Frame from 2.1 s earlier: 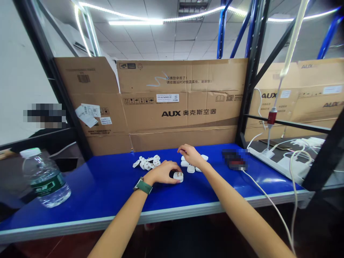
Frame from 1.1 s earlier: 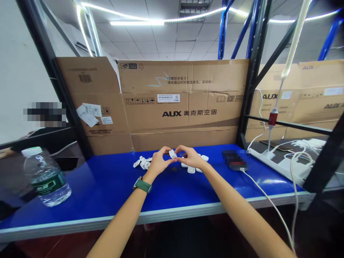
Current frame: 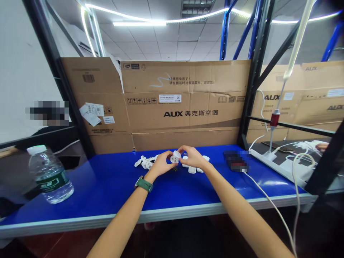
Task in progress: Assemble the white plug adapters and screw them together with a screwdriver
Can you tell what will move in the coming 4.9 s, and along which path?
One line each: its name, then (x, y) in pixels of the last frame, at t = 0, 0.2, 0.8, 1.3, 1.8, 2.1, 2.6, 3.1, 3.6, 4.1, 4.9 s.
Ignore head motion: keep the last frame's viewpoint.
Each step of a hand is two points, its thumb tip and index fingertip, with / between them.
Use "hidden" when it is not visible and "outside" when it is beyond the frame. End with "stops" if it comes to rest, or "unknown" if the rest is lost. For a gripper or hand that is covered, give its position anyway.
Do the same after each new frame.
white plug base with metal pins: (174, 159) (172, 159) (163, 163) (158, 157) stops
white plug cover: (177, 154) (177, 154) (182, 163) (184, 164) (186, 163) (185, 164) (184, 164) (190, 162) hidden hidden hidden
left hand: (177, 164)/(175, 157) (174, 162)/(173, 157) (166, 164)/(163, 162) (174, 167)/(178, 165) (175, 170)/(179, 171) (174, 167)/(177, 167) (166, 165)/(170, 166) (158, 165)/(163, 165) (170, 158)/(175, 155) (171, 157)/(175, 157) (172, 164)/(177, 160)
right hand: (180, 159)/(178, 154) (181, 159)/(179, 153) (183, 164)/(184, 164) (184, 168)/(187, 167) (183, 169)/(184, 164) (183, 171)/(183, 164) (184, 168)/(181, 167) (192, 165)/(187, 163) (182, 157)/(177, 152) (181, 162)/(176, 161) (180, 159)/(173, 157)

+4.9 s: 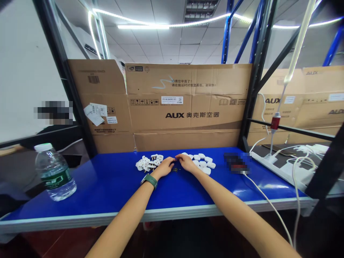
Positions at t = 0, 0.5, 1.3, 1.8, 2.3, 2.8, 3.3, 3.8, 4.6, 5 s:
left hand: (173, 164)/(178, 161) (173, 165)/(177, 162) (173, 164)/(177, 162) (173, 164)/(177, 162) (173, 164)/(177, 162) (173, 164)/(178, 162) (173, 165)/(177, 162) (173, 165)/(177, 163) (161, 164)/(157, 160) (164, 159)/(162, 154)
right hand: (181, 160)/(174, 158) (179, 164)/(173, 161) (180, 164)/(174, 161) (180, 164)/(174, 161) (180, 164)/(174, 162) (180, 164)/(174, 162) (180, 164)/(174, 162) (180, 163)/(174, 161) (189, 163)/(192, 159) (190, 163)/(191, 160)

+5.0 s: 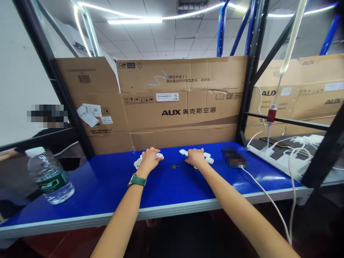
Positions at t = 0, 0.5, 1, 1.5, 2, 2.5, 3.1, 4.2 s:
white plug base with metal pins: (160, 156) (165, 156) (165, 156) (167, 157) (171, 158) (172, 158) (172, 156) (172, 154)
white plug cover: hidden (194, 159) (190, 160) (188, 156) (180, 145) (173, 156) (172, 154) (173, 153)
small purple screwdriver: hidden (192, 137) hidden hidden hidden (181, 155) stops
left hand: (162, 157)/(160, 152) (167, 159)/(167, 155) (169, 158)/(167, 154) (171, 159)/(169, 154) (174, 160)/(174, 157) (175, 163)/(173, 155) (175, 162)/(173, 154) (173, 152)/(172, 150)
right hand: (188, 160)/(189, 156) (192, 143)/(192, 138) (188, 161)/(191, 156) (187, 160)/(187, 154) (183, 147)/(179, 144) (178, 160)/(173, 153) stops

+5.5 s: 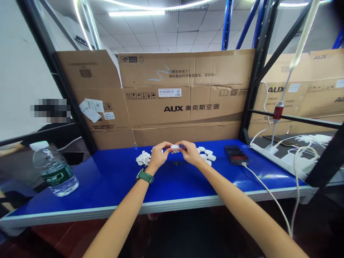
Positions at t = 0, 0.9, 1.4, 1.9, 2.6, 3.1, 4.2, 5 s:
white plug base with metal pins: (175, 148) (166, 158) (166, 156) (177, 172) stops
white plug cover: (175, 146) (167, 161) (166, 158) (177, 175) stops
small purple screwdriver: (183, 148) (181, 158) (183, 150) (178, 161) (177, 166) (175, 160) (178, 160) (178, 160)
small dark screw: hidden hidden (179, 154) (177, 169) hidden hidden hidden hidden
left hand: (174, 148)/(174, 147) (164, 154)/(165, 157) (167, 159)/(168, 155) (176, 180)/(178, 166) (176, 181)/(177, 170) (175, 182)/(181, 167) (179, 183)/(183, 170) (179, 183)/(183, 170)
right hand: (178, 148)/(175, 146) (182, 163)/(181, 162) (181, 154)/(179, 152) (178, 166)/(175, 165) (178, 172)/(176, 170) (175, 161)/(172, 160) (177, 147)/(179, 153) (178, 146)/(180, 152)

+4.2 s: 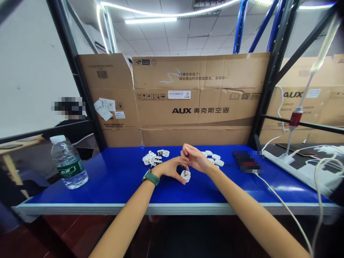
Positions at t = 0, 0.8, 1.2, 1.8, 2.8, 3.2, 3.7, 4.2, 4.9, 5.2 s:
right hand: (186, 149)/(188, 155) (187, 148)/(189, 154) (188, 147)/(190, 153) (187, 148)/(190, 153) (185, 151)/(183, 153) (184, 160)/(186, 154) (184, 161)/(187, 152) (185, 158)/(179, 153) (183, 155)/(182, 156) (185, 156)/(178, 153)

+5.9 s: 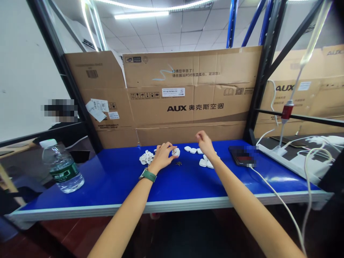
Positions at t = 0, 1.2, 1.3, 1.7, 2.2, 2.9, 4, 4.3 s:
small purple screwdriver: (199, 138) hidden hidden (190, 148) (189, 149) (187, 148) stops
white plug base with metal pins: hidden (165, 153) (164, 153) (165, 152) (170, 146) (176, 149) (178, 150) (179, 152)
white plug cover: hidden (189, 156) (189, 156) (184, 148) (182, 148) (180, 148) (179, 148) (179, 152)
left hand: (177, 156)/(178, 148) (162, 156)/(166, 151) (163, 155)/(166, 151) (162, 155)/(165, 151) (169, 150)/(171, 145) (176, 154)/(177, 146) (179, 152)/(178, 151) (179, 152)/(176, 150)
right hand: (195, 136)/(193, 137) (191, 158)/(187, 153) (194, 159)/(186, 155) (186, 152)/(183, 148) (184, 152)/(180, 145) (183, 152)/(176, 145) (183, 151)/(177, 149) (183, 152)/(179, 146)

